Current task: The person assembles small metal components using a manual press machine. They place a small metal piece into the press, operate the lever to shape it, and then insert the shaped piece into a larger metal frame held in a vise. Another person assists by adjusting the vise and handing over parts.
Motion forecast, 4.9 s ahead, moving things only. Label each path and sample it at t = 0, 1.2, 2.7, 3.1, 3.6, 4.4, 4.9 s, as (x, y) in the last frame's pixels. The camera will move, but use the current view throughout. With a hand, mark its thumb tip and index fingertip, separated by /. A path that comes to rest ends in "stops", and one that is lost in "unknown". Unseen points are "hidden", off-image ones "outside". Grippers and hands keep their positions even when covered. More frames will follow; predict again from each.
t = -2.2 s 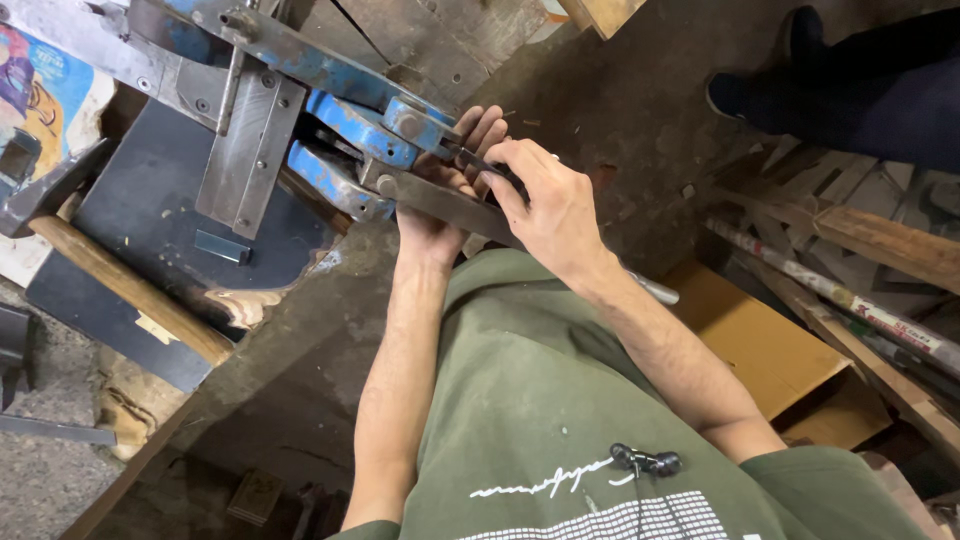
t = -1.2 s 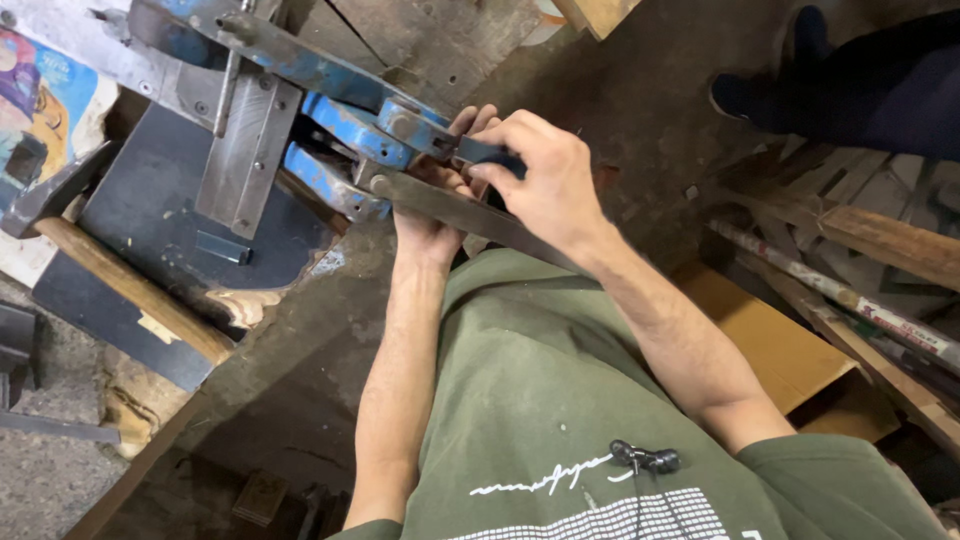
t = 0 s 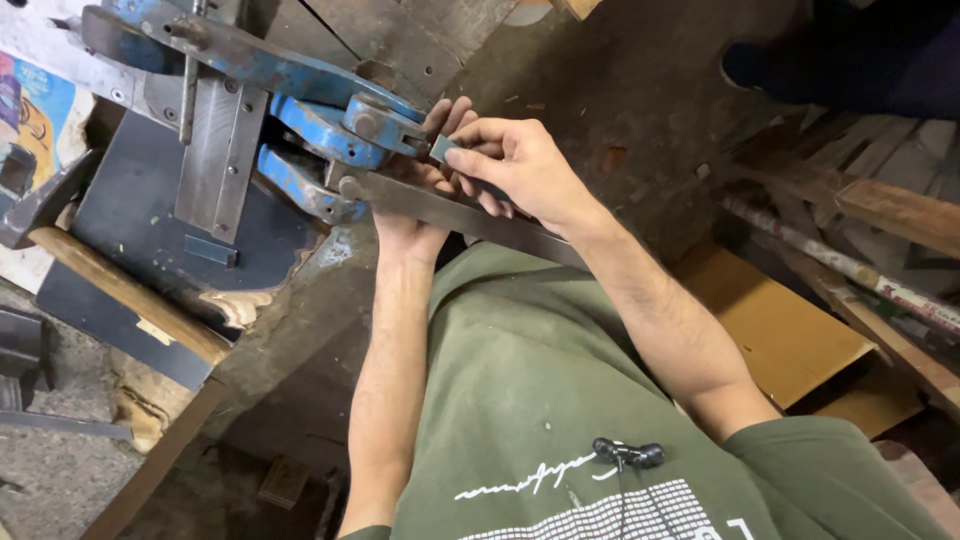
small dark metal channel piece: (450, 152) (442, 169) (437, 200) (427, 205) (420, 189) (417, 186) (410, 180)
left hand: (392, 133)/(443, 105) (394, 147)/(437, 110) (385, 183)/(424, 153) (367, 183)/(416, 158) (369, 179)/(415, 153) (362, 176)/(407, 150) (364, 170)/(407, 149)
right hand: (455, 154)/(449, 161) (445, 160)/(433, 189) (432, 189)/(436, 215) (420, 194)/(428, 217) (421, 197)/(431, 193) (421, 196)/(428, 188) (419, 189)/(411, 196)

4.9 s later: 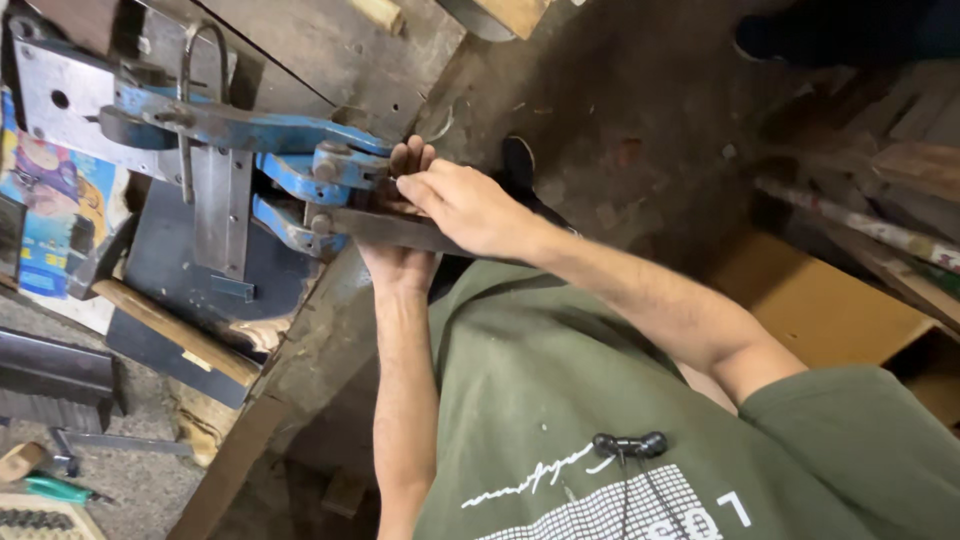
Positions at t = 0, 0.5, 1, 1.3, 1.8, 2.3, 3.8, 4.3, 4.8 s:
small dark metal channel piece: (402, 181) (436, 178) (484, 191) (487, 190) (487, 191) (392, 216) (398, 202) (419, 219) (410, 223)
left hand: (365, 179)/(402, 153) (402, 169)/(437, 141) (437, 170)/(478, 146) (456, 176)/(498, 156) (448, 176)/(494, 159) (354, 205)/(381, 181) (366, 194)/(399, 171) (385, 206)/(419, 176) (372, 222)/(417, 186)
right hand: (411, 189)/(408, 197) (444, 187)/(437, 183) (481, 190)/(481, 176) (499, 193)/(489, 194) (491, 191)/(479, 191) (395, 219)/(382, 217) (402, 205)/(398, 217) (425, 226)/(411, 204) (421, 232)/(418, 225)

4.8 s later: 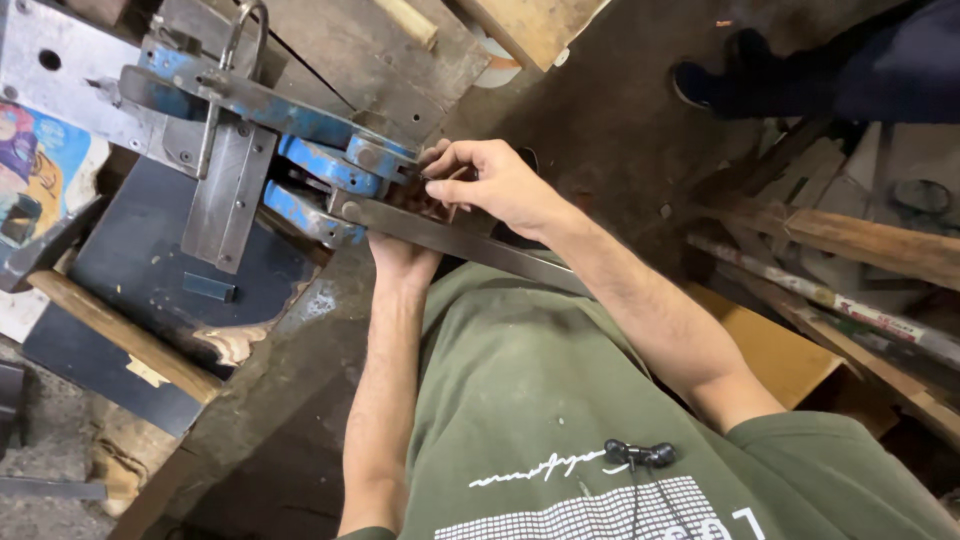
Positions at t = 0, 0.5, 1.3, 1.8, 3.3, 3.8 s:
small dark metal channel piece: (426, 181) (447, 185) (467, 181) (480, 173) (482, 177) (449, 214)
left hand: (383, 181)/(431, 154) (411, 177)/(461, 154) (429, 190)/(458, 173) (433, 176)/(490, 146) (448, 181)/(484, 160) (413, 220)/(430, 209)
right hand: (436, 190)/(432, 185) (460, 192)/(451, 186) (480, 185)/(467, 162) (495, 173)/(488, 177) (477, 199)/(475, 161) (445, 219)/(430, 197)

